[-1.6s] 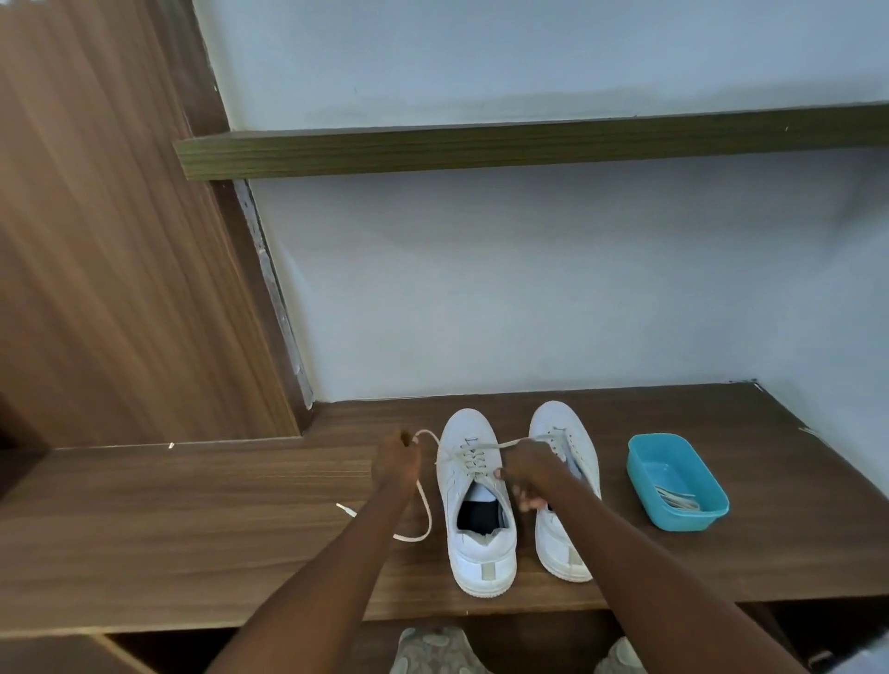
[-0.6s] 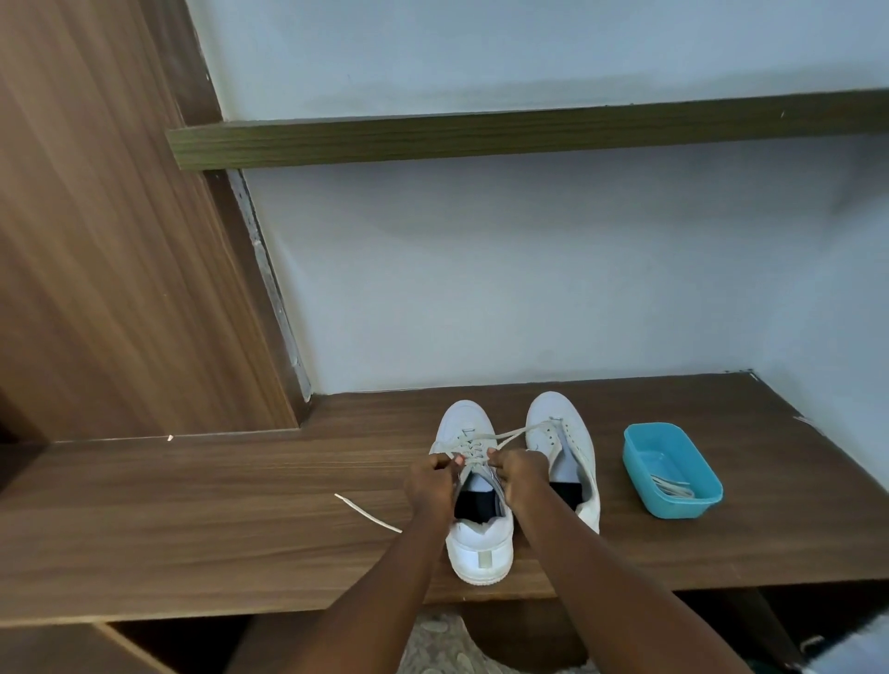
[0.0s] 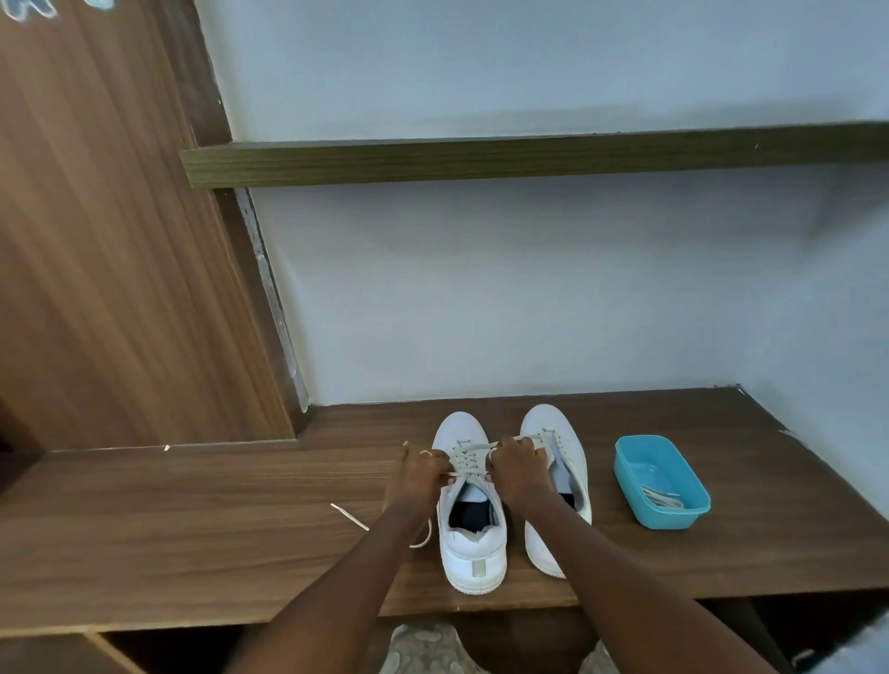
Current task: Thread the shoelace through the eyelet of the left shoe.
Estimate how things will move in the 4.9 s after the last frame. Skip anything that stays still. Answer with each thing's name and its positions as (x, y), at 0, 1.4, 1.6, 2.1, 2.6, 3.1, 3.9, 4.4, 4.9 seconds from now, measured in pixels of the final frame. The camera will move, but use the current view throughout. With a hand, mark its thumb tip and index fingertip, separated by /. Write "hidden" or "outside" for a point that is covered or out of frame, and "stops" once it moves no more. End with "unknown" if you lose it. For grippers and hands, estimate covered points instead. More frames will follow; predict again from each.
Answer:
left hand: (444, 469)/(453, 465) (477, 433)/(474, 446) (474, 428)/(478, 442) (463, 429)/(472, 439) (465, 432)/(469, 447) (464, 436)/(470, 444) (450, 456)/(447, 468) (469, 456)/(471, 431) (423, 461)/(433, 466)
right hand: (499, 466)/(497, 454) (473, 418)/(465, 415) (469, 417)/(461, 416) (481, 433)/(477, 431) (470, 425)/(477, 428) (471, 438)/(474, 437) (483, 449)/(470, 451) (483, 455)/(472, 446) (516, 453)/(510, 453)

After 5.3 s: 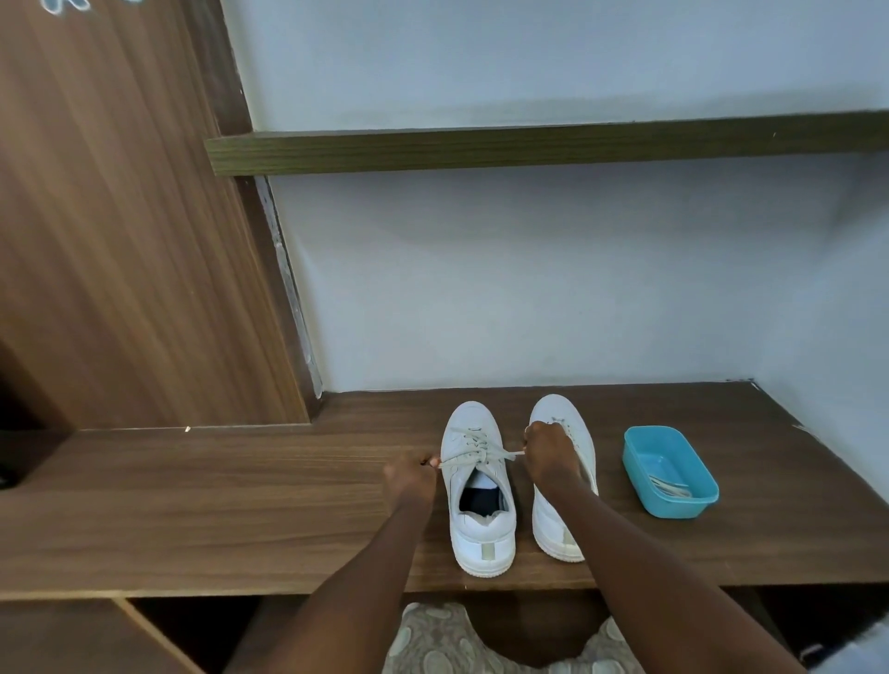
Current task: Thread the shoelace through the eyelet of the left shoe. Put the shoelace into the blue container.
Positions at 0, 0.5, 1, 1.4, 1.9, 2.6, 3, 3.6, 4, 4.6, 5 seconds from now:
white sneaker: (479, 492) (479, 491) (434, 489) (423, 488) (412, 480) stops
off-white shoelace: (476, 453) (440, 436) stops
off-white shoelace: (671, 488) (671, 488) (671, 488) (671, 488) (671, 488) (653, 478) (655, 441) (614, 422) (604, 449) (597, 445) (590, 435)
left hand: (423, 458)/(433, 457) (456, 468)/(460, 458) (411, 479)/(420, 471) (426, 444)/(416, 424) (630, 443)/(635, 434) (607, 452)/(610, 428) (567, 451)/(571, 444) (586, 412)/(600, 424) (590, 442)/(597, 449) (557, 441)/(573, 441) (560, 434)/(578, 432)
right hand: (533, 444)/(531, 433) (505, 448)/(509, 454) (443, 475)/(442, 463) (450, 444)/(442, 448) (668, 438)/(659, 433) (658, 467)/(651, 460) (665, 440)/(665, 439) (603, 423)/(599, 414) (595, 451)/(586, 436) (624, 432)/(617, 435) (601, 435)/(595, 437)

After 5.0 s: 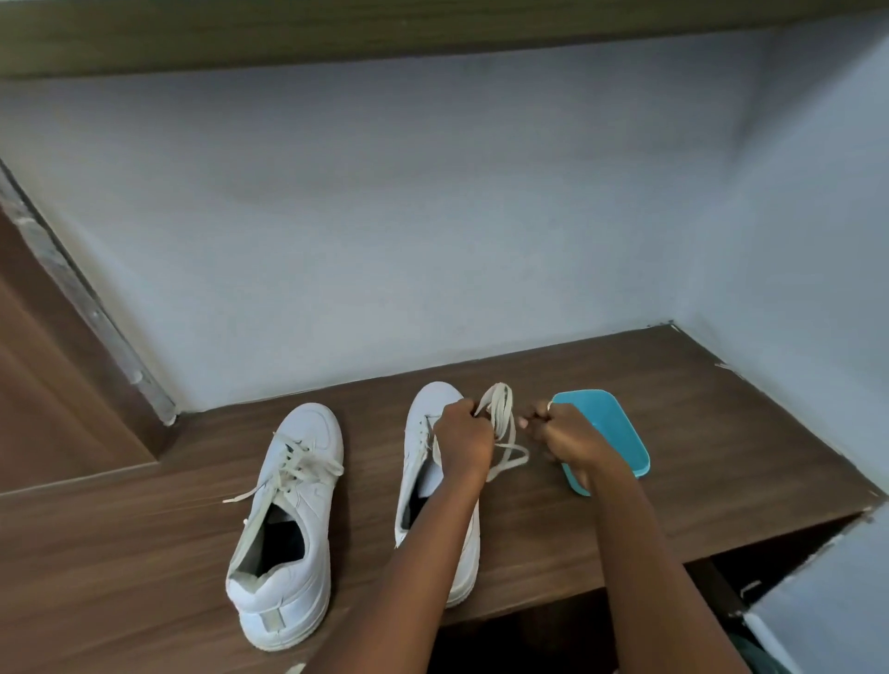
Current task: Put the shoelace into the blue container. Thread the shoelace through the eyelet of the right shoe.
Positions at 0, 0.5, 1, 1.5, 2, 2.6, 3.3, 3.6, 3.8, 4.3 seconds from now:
off-white shoelace: (500, 424) (499, 433) (521, 443) (502, 467) (528, 455) (529, 456) (518, 451) (487, 458) (458, 423) (501, 437)
left hand: (469, 424)/(490, 418) (479, 437)/(505, 428) (502, 418)/(502, 426) (425, 429)/(428, 439) (431, 419)/(435, 425) (428, 422)/(441, 430) (430, 390)/(437, 405) (434, 427)/(416, 444) (429, 422)/(414, 443) (409, 421)/(391, 438)
right hand: (517, 417)/(510, 422) (515, 424)/(509, 420) (566, 372)/(559, 384) (476, 411)/(466, 407) (461, 418)/(456, 422) (476, 418)/(453, 410) (444, 405)/(436, 402) (443, 390)/(435, 393) (442, 334)/(432, 329) (444, 411)/(438, 425)

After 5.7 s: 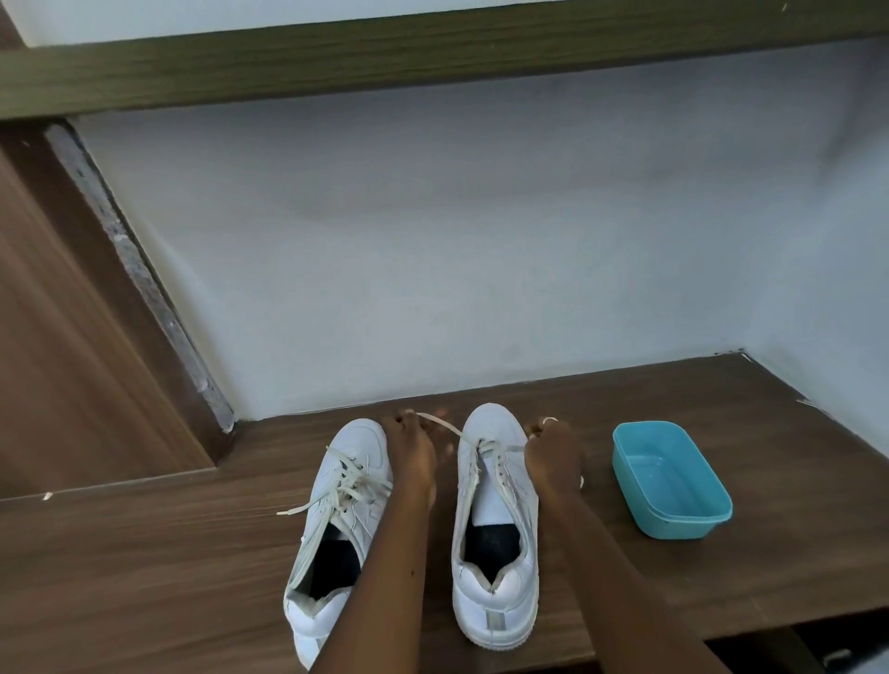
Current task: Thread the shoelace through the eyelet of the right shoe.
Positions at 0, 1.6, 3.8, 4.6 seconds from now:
off-white shoelace: (479, 443) (481, 446) (494, 280) (486, 194)
left hand: (407, 411)/(417, 412) (375, 309)/(390, 289) outside outside
right hand: (546, 438)/(534, 427) (493, 471)/(499, 474) outside outside

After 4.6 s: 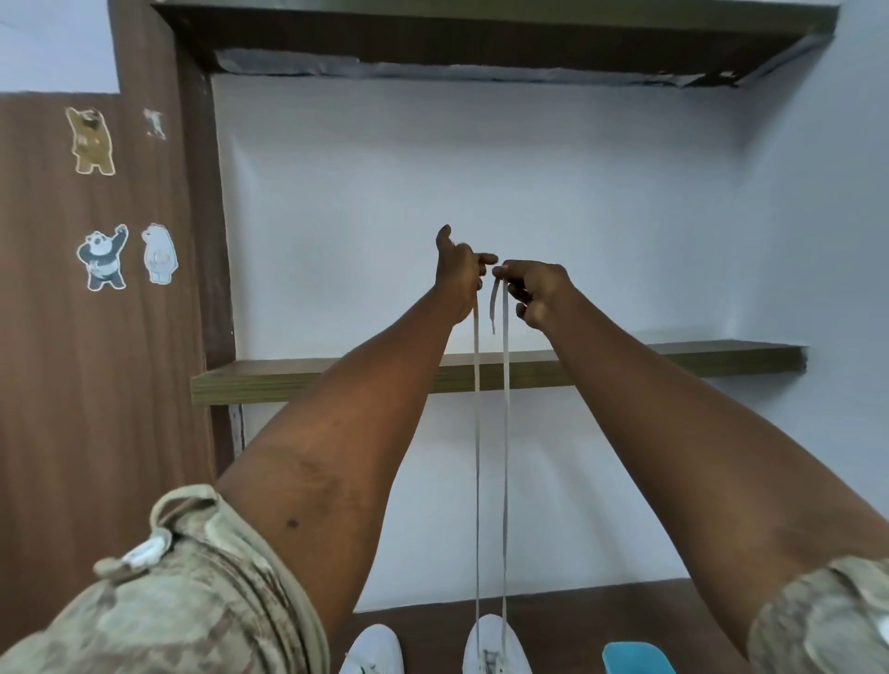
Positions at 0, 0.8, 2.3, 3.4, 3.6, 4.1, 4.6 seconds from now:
white sneaker: (495, 653) (495, 653) (495, 653) (495, 653) (495, 653) (495, 653) outside
off-white shoelace: (492, 466) (495, 445) (492, 433) (515, 515) (529, 649) (516, 633) (507, 644)
left hand: (456, 257)/(446, 233) (459, 235)/(465, 226) (470, 224)/(483, 213) (468, 278)/(476, 281) (488, 371)/(491, 372) (472, 566)/(447, 545) (495, 662)/(477, 673)
right hand: (497, 279)/(499, 272) (498, 260)/(499, 243) (500, 233)/(493, 227) (538, 267)/(547, 267) (613, 290)/(605, 284) (508, 495)/(501, 496) (565, 596)/(562, 604)

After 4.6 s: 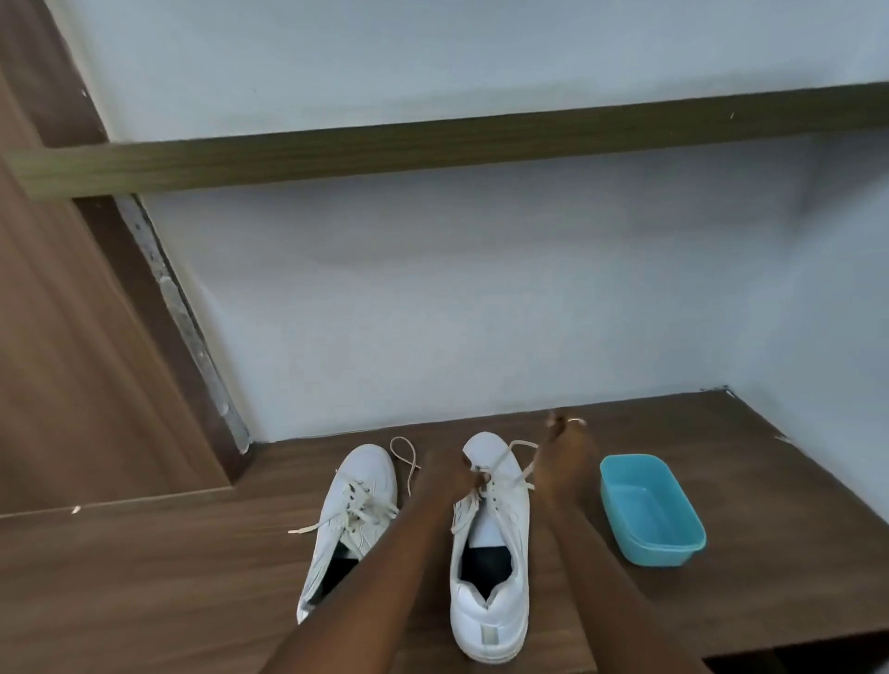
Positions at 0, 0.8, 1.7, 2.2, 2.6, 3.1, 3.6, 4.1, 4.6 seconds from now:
white sneaker: (489, 548) (487, 544) (487, 549) (488, 548) (488, 547) (489, 546) (488, 546) (488, 545) (513, 535)
off-white shoelace: (500, 463) (544, 486) (541, 486) (536, 481) (460, 481) (450, 478) (451, 483) (474, 478) (458, 481)
left hand: (486, 477)/(467, 488) (479, 475)/(467, 511) (456, 484)/(443, 491) (452, 475)/(455, 479) (442, 460)/(436, 467) (439, 456)/(431, 471) (416, 437)/(419, 435) (438, 469)/(430, 472) (391, 454)/(374, 447)
right hand: (567, 419)/(563, 426) (500, 462)/(491, 463) (489, 469)/(479, 471) (488, 476)/(473, 461) (514, 470)/(498, 453) (470, 471)/(503, 479) (471, 479)/(502, 496) (475, 498)/(505, 485) (501, 489)/(532, 470)

